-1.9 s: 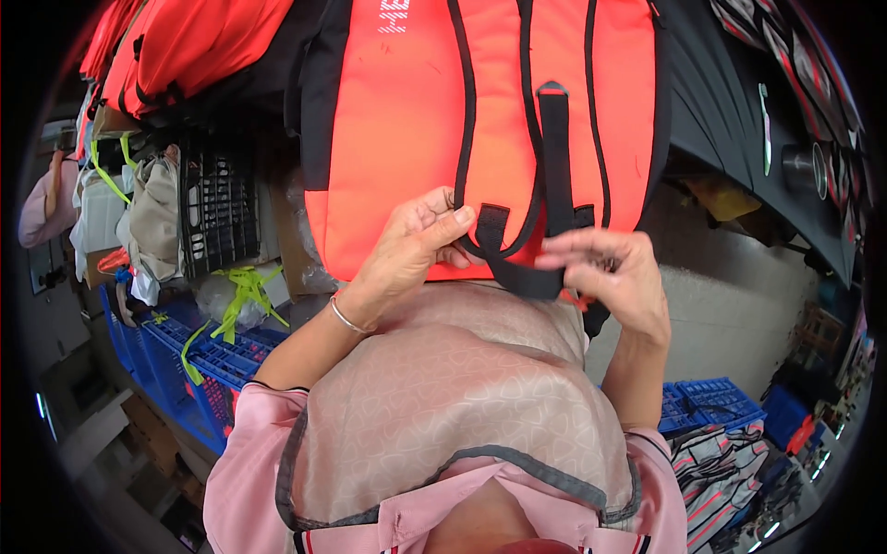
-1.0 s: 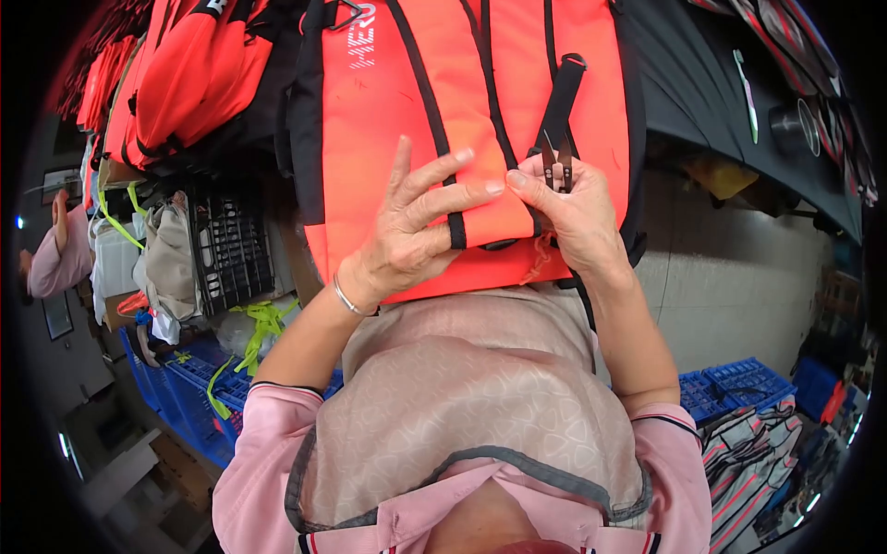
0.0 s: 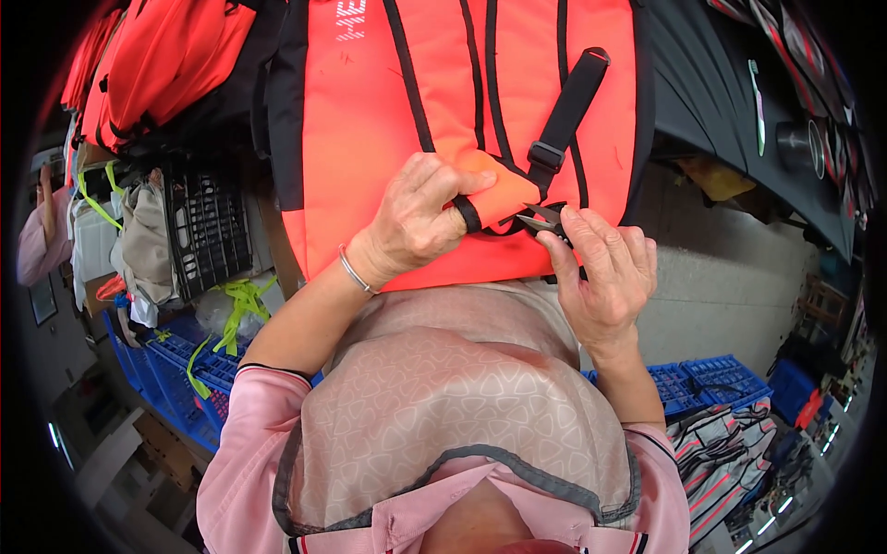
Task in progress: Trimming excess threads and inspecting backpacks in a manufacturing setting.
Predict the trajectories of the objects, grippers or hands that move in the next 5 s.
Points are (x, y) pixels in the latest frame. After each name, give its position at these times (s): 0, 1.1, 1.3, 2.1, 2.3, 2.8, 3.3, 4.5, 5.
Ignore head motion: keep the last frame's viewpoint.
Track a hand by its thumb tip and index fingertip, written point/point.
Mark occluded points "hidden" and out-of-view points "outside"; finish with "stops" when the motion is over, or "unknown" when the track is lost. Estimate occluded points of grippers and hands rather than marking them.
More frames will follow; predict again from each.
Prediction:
neon orange backpack with black straps: (464, 125) (455, 76) (444, 80) (469, 122) (467, 125) (468, 129) (468, 122) (461, 112) (462, 115)
black-handled thread snips: (546, 223) (561, 200) (550, 183) (554, 208) (553, 209) (550, 206) (547, 204) (531, 168) (537, 172)
left hand: (467, 202)/(503, 196) (501, 205)/(503, 194) (499, 205)/(496, 182) (486, 199)/(513, 187) (482, 199)/(510, 189) (482, 205)/(495, 194) (479, 203)/(499, 187) (493, 193)/(455, 191) (494, 194)/(451, 192)
right hand: (544, 236)/(568, 212) (561, 209)/(568, 198) (550, 195)/(558, 181) (551, 226)/(574, 206) (552, 225)/(575, 207) unknown

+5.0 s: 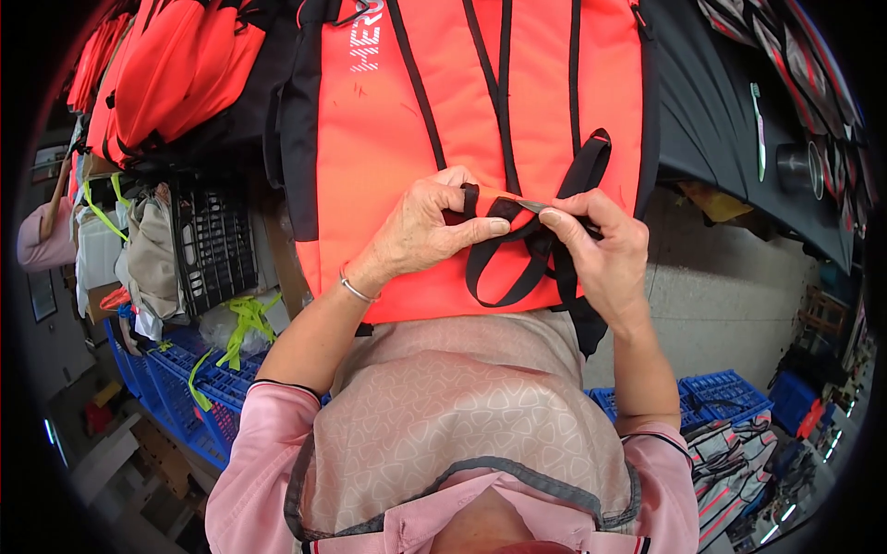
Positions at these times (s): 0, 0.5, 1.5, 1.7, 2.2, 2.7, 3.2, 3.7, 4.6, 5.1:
black-handled thread snips: (546, 212) (580, 199) (498, 259) (513, 288) (516, 277) (508, 261) (567, 275) (511, 265) (557, 253) (514, 257)
left hand: (504, 232)/(462, 229) (500, 203)/(470, 225) (493, 190)/(492, 223) (493, 192)/(483, 227) (496, 186)/(493, 224) (501, 195)/(490, 227) (501, 191)/(473, 229) (501, 195)/(495, 219) (490, 182)/(497, 209) (490, 191)/(487, 218)
right hand: (546, 216)/(560, 211) (556, 206)/(568, 195) (525, 232)/(524, 219) (512, 260)/(519, 250) (521, 239)/(524, 219) (526, 227)/(526, 217) (515, 263)/(530, 255) (520, 221)/(527, 216) (531, 246)/(535, 217) (521, 233)/(509, 217)

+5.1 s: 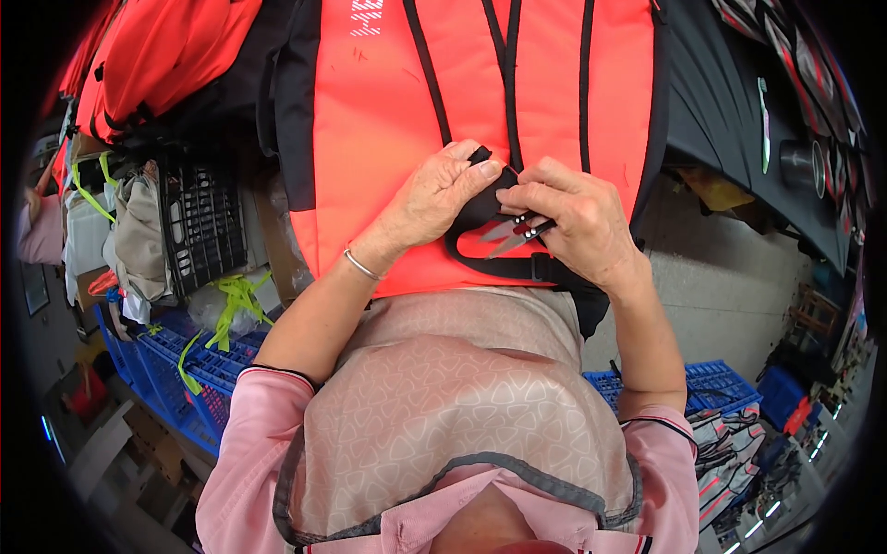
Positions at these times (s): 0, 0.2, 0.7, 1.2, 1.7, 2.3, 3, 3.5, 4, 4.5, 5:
neon orange backpack with black straps: (477, 129) (480, 127) (478, 127) (481, 129) (477, 88) (463, 89) (462, 91) (463, 90) (475, 95) (479, 118) (479, 124)
black-handled thread snips: (517, 231) (545, 224) (526, 240) (530, 235) (581, 204) (545, 207) (544, 207) (573, 192) (592, 205) (566, 228) (541, 224)
left hand: (494, 162)/(489, 191) (496, 159)/(497, 188) (499, 158)/(508, 188) (508, 167)/(500, 194) (532, 174)/(522, 171) (529, 150)/(513, 158) (529, 147)/(510, 157) (529, 145)/(514, 167) (536, 155)/(526, 160) (498, 146)/(501, 171) (501, 154)/(505, 177)
right hand: (525, 207)/(513, 190) (523, 195)/(524, 191) (503, 218)/(522, 197) (521, 206)/(531, 201) (546, 196)/(558, 187) (549, 182)/(555, 178) (555, 177)/(551, 170) (554, 175)/(562, 150) (545, 188)/(558, 183) (524, 208)/(538, 189) (519, 203)/(528, 188)

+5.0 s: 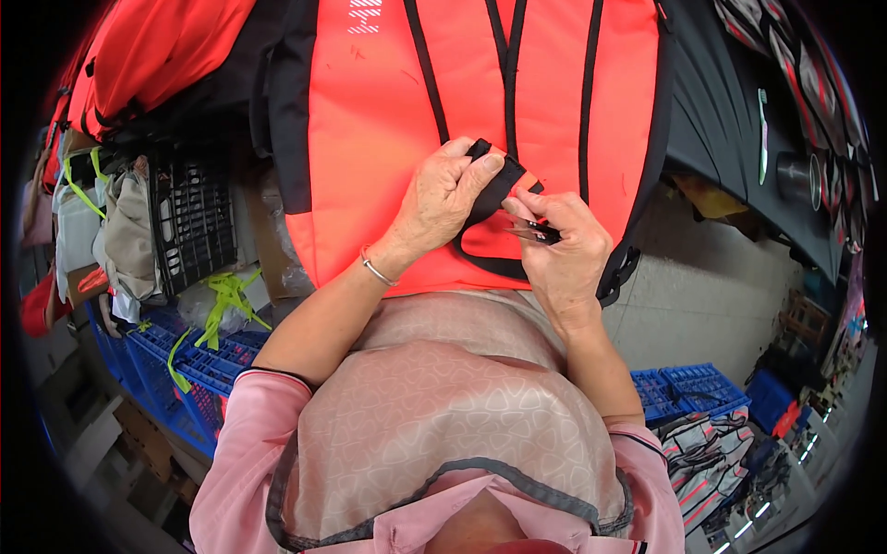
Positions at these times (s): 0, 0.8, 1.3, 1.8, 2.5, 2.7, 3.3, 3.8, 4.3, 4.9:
black-handled thread snips: (536, 231) (510, 226) (540, 200) (533, 221) (507, 215) (506, 213) (458, 266) (532, 203) (531, 204) (524, 198)
left hand: (498, 159)/(501, 183) (499, 163)/(497, 185) (496, 164)/(496, 179) (494, 164)/(505, 180) (497, 163)/(494, 180) (492, 165)/(490, 178) (486, 154)/(487, 163) (483, 153)/(497, 173) stops
right hand: (515, 210)/(525, 194) (514, 197)/(526, 193) (532, 179)/(544, 175) (521, 194)/(529, 180) (524, 211)/(518, 191) (512, 212)/(512, 195) (467, 263)/(456, 254) (528, 215)/(550, 196) (531, 215)/(552, 200) (525, 212)/(543, 198)

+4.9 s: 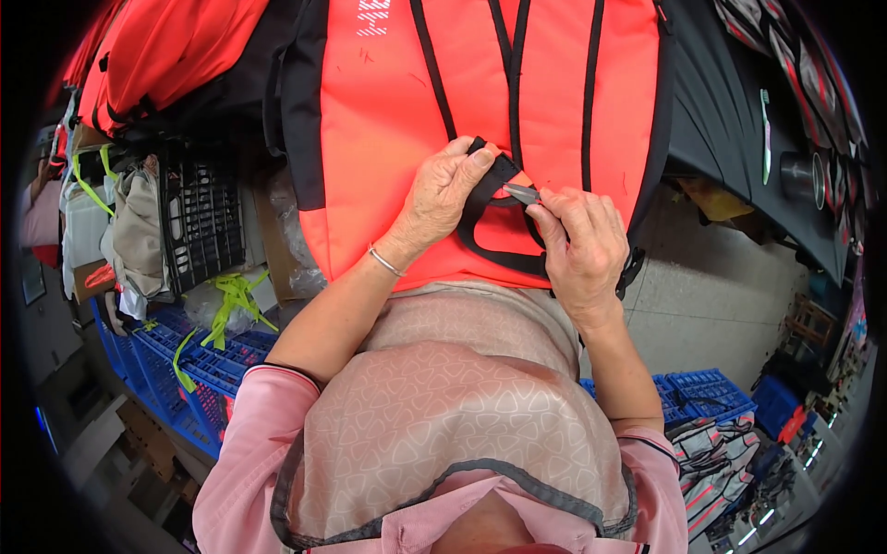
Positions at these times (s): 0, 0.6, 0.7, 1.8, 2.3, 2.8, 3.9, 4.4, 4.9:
black-handled thread snips: (531, 198) (546, 201) (541, 205) (564, 220) (513, 214) (531, 215) (535, 205) stops
right hand: (531, 212)/(549, 197) (545, 209)/(550, 204) (539, 217)/(556, 203) (537, 211)/(536, 206) (509, 217)/(519, 181) (515, 212)/(517, 191) (527, 218)/(551, 199) (528, 216)/(550, 197) (529, 203)/(537, 197)

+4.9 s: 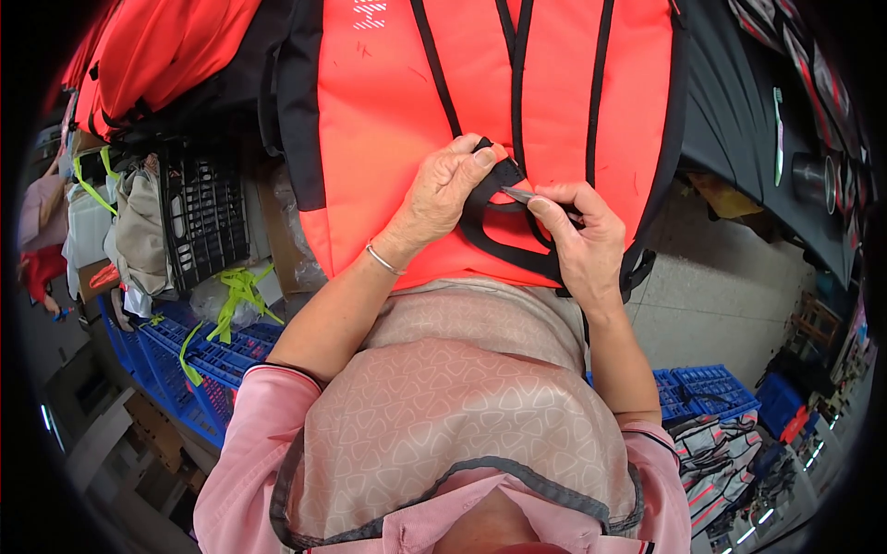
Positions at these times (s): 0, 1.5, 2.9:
black-handled thread snips: (541, 202) (551, 196) (568, 245)
left hand: (490, 151)/(510, 170) (494, 158)/(508, 174) (514, 209)/(529, 192)
right hand: (534, 202)/(543, 196) (547, 205)/(565, 191) (529, 238)/(582, 187)

